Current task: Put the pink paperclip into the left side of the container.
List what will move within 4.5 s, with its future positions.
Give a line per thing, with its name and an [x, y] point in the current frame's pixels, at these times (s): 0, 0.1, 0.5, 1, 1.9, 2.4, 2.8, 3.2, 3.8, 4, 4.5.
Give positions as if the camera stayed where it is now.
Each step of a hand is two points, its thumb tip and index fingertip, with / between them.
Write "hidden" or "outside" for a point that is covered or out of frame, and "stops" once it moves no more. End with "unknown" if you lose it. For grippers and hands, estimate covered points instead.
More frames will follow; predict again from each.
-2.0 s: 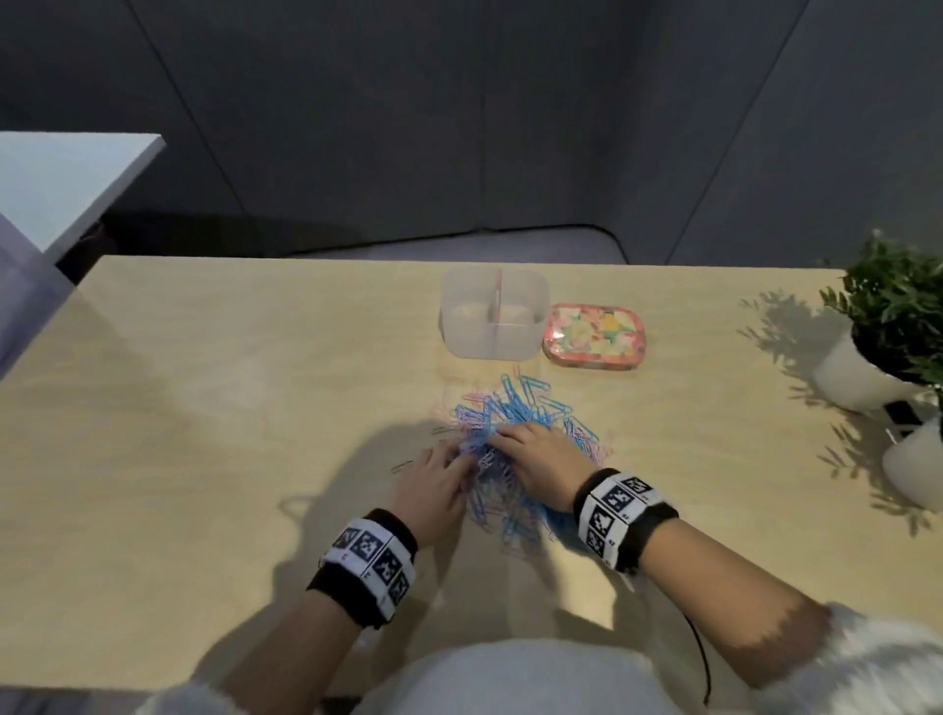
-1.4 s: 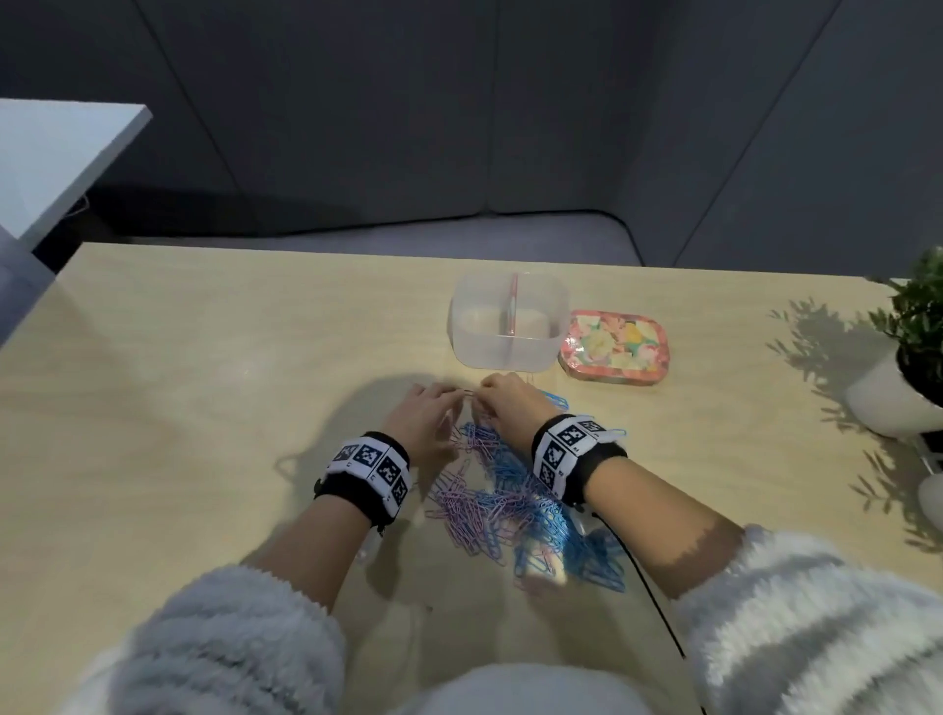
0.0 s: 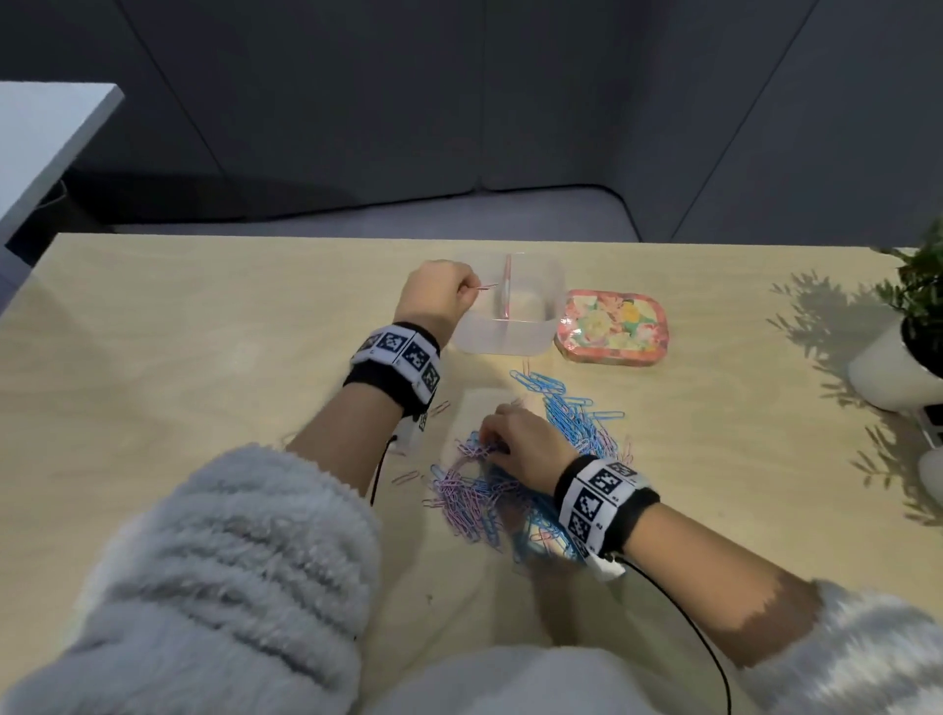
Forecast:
pink paperclip: [485, 288] [488, 289] [463, 305] stops
left hand: [471, 288]/[473, 291] [477, 284]/[474, 296] [459, 369]/[454, 365] [466, 399]/[464, 400] [500, 422]/[494, 414] [486, 425]/[471, 422] [476, 300]/[469, 302] [467, 296]/[470, 305] [452, 476]/[442, 468] [467, 482]/[441, 462] [426, 445]/[430, 444]
right hand: [492, 455]/[486, 443] [495, 460]/[494, 450] [543, 393]/[531, 383] [514, 380]/[522, 380] [538, 389]/[532, 399] [524, 374]/[523, 378] [523, 411]/[523, 409] [522, 382]/[519, 380] [473, 390]/[463, 391] [460, 449]/[464, 441] [487, 426]/[490, 430]

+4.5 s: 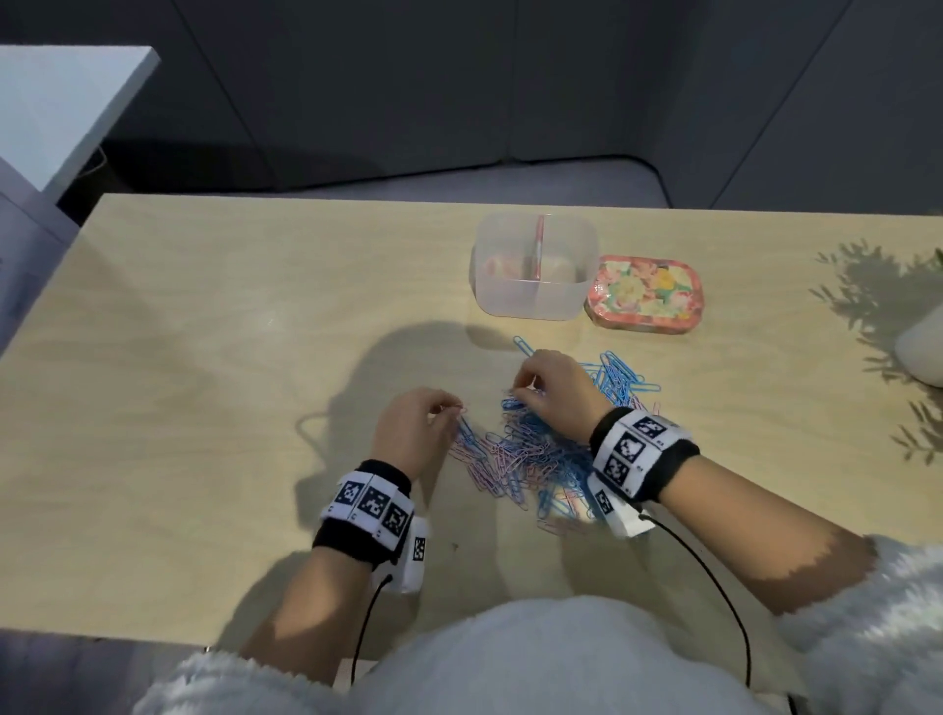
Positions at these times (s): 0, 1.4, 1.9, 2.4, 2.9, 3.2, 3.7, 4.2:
left hand: [454, 403]/[458, 403] [432, 411]/[423, 416] [510, 223]/[508, 226] [485, 244]/[500, 234] [474, 472]/[495, 461] [488, 483]/[494, 467] [472, 435]/[478, 428] [479, 471]/[471, 455]
right hand: [514, 387]/[517, 391] [470, 440]/[470, 440] [513, 399]/[516, 403] [529, 246]/[531, 255] [514, 393]/[490, 393] [528, 482]/[510, 482] [546, 445]/[536, 443] [505, 431]/[528, 454]

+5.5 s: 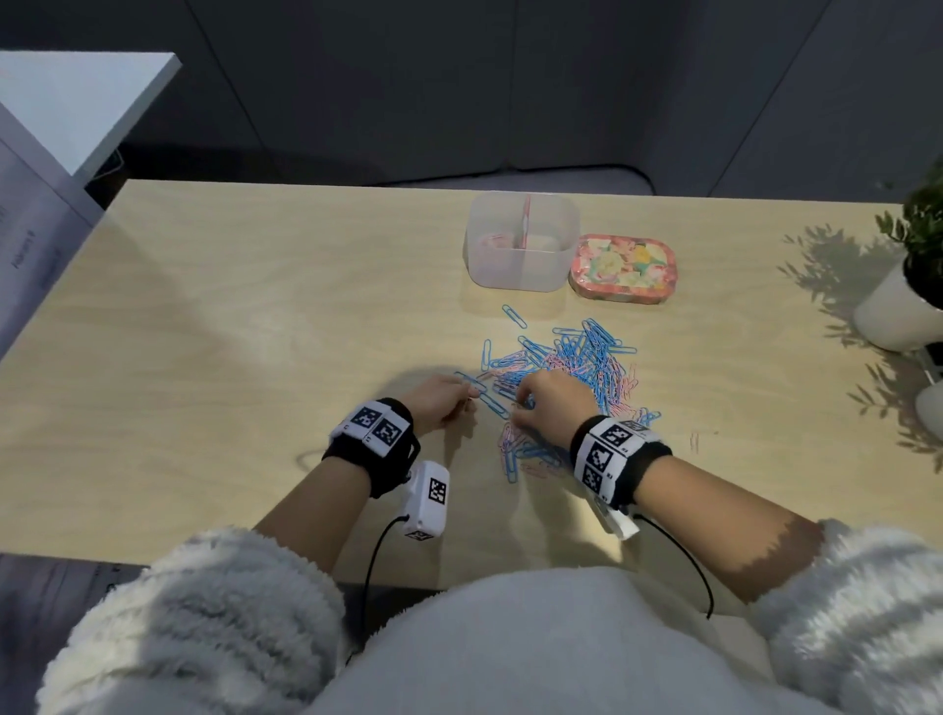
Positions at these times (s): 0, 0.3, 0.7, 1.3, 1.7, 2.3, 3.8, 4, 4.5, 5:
left hand: [470, 394]/[475, 398] [502, 423]/[486, 426] [511, 424]/[502, 428] [468, 378]/[467, 383] [475, 243]/[469, 246] [492, 211]/[502, 205] [471, 390]/[469, 391] [475, 375]/[471, 377] [514, 376]/[509, 371] [499, 330]/[514, 335]
right hand: [514, 409]/[520, 404] [535, 411]/[543, 421] [546, 339]/[558, 345] [507, 212]/[499, 210] [501, 198]/[502, 194] [544, 342]/[526, 348] [519, 394]/[525, 384] [517, 395]/[522, 390] [555, 361]/[547, 357] [536, 355]/[551, 360]

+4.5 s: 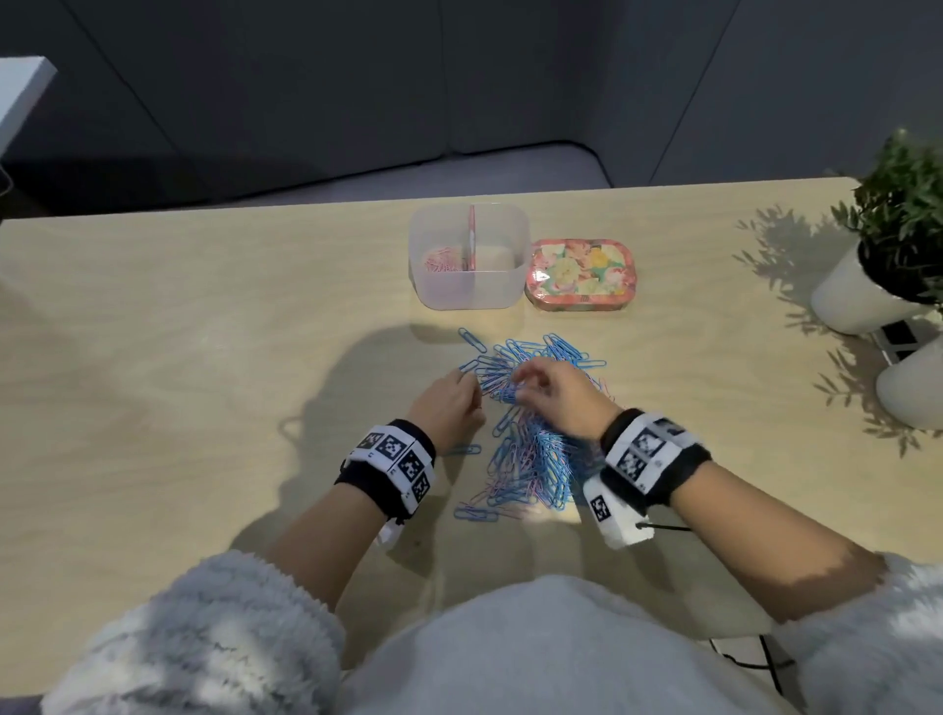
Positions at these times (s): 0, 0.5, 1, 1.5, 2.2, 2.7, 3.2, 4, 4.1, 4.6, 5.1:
blue paperclip: hidden hidden hidden hidden hidden hidden hidden [421, 219] [418, 218] [562, 285] hidden
left hand: [478, 409]/[472, 401] [457, 362]/[474, 365] [481, 387]/[472, 385] [473, 381]/[465, 379] [450, 255]/[453, 259] [489, 271]/[499, 273] [507, 364]/[503, 360] [432, 318]/[437, 315] [427, 300]/[433, 298] [469, 264]/[478, 269] [511, 373]/[507, 370]
right hand: [519, 390]/[511, 386] [499, 385]/[515, 387] [499, 365]/[499, 359] [505, 369]/[501, 361] [499, 398]/[508, 402] [574, 352]/[566, 343] [540, 357]/[550, 364] [438, 227]/[430, 230] [434, 226]/[426, 229] [576, 284]/[565, 285] [538, 356]/[546, 360]

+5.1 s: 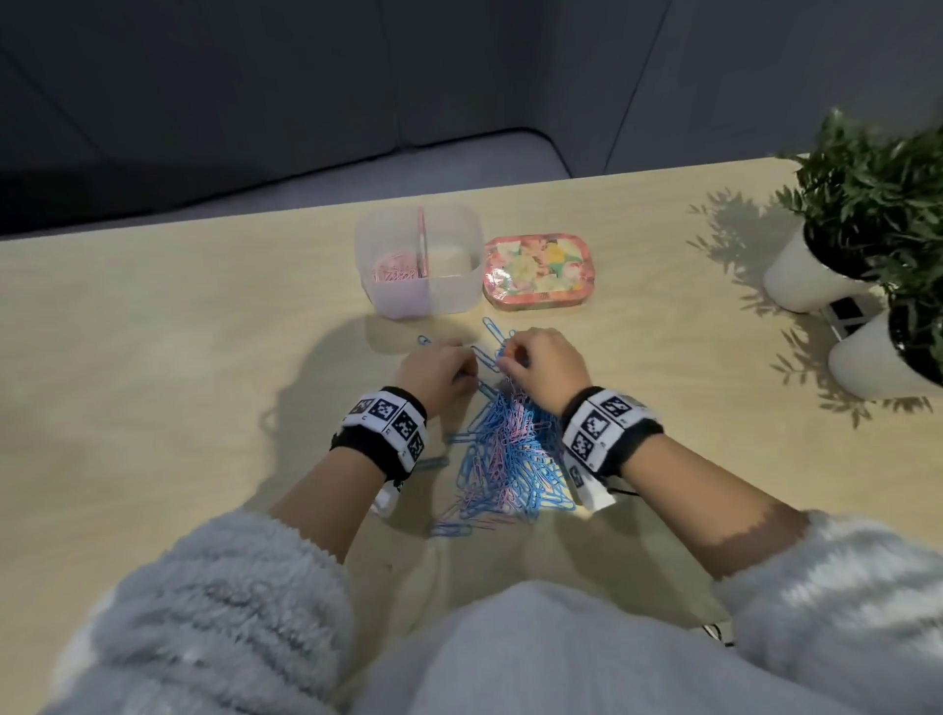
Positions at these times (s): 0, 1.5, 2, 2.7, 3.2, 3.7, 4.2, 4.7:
left hand: [474, 380]/[470, 377] [521, 345]/[510, 345] [464, 353]/[461, 353] [454, 352]/[444, 365] [454, 359]/[454, 361] [484, 398]/[472, 397] [483, 385]/[487, 382] [472, 388]/[474, 387]
right hand: [501, 360]/[509, 363] [571, 342]/[567, 337] [524, 336]/[520, 336] [527, 330]/[527, 339] [520, 344]/[526, 352] [503, 384]/[519, 387] [519, 352]/[525, 362] [501, 384]/[510, 390]

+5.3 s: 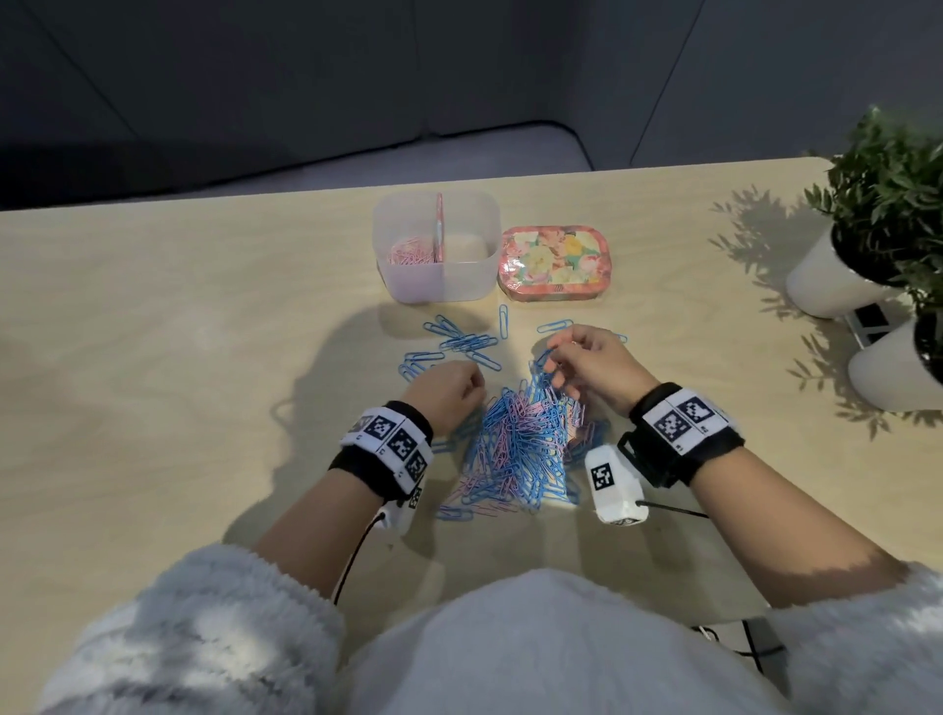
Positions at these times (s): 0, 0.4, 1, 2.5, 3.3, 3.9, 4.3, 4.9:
left hand: [481, 383]/[476, 386] [486, 392]/[475, 388] [461, 394]/[454, 391] [505, 416]/[511, 402] [533, 404]/[519, 388] [495, 379]/[493, 374] [508, 401]/[501, 395] [491, 352]/[490, 366]
right hand: [553, 353]/[549, 353] [515, 403]/[529, 405] [440, 223]/[436, 223] [608, 399]/[610, 400] [590, 408]/[579, 405] [613, 373]/[609, 382] [582, 373]/[580, 387] [630, 385]/[628, 386]

